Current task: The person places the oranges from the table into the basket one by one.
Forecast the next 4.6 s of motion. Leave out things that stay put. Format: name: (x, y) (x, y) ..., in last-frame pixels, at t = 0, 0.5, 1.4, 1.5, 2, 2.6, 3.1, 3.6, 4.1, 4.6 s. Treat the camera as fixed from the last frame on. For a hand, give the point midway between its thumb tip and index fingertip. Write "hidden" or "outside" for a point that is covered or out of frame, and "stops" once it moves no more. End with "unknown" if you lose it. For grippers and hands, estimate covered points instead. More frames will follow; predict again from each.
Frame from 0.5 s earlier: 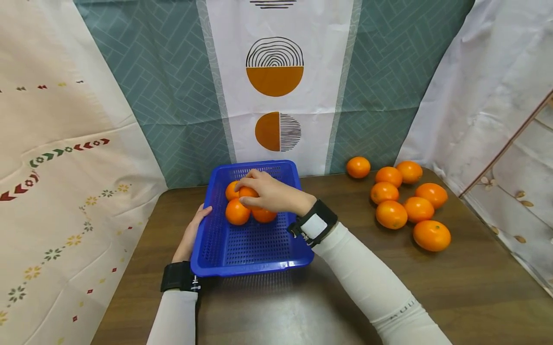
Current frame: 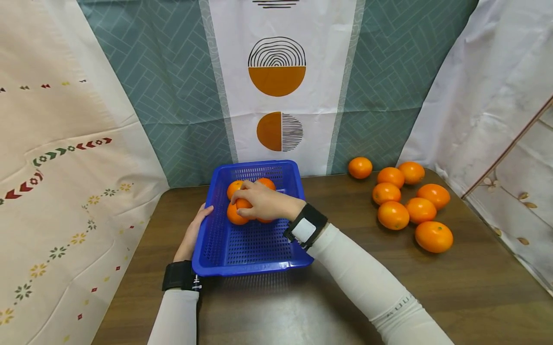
orange: (245, 207) (239, 217) (234, 230) (234, 233) stops
right hand: (232, 209) (229, 224) (225, 239) (225, 241) (223, 245) (223, 242) (223, 242) (216, 235) (215, 206) (237, 186)

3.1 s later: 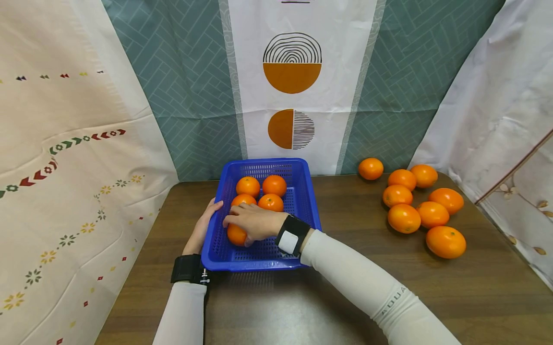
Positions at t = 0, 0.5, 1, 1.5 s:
right hand: (231, 237) (225, 230) (225, 201) (248, 182)

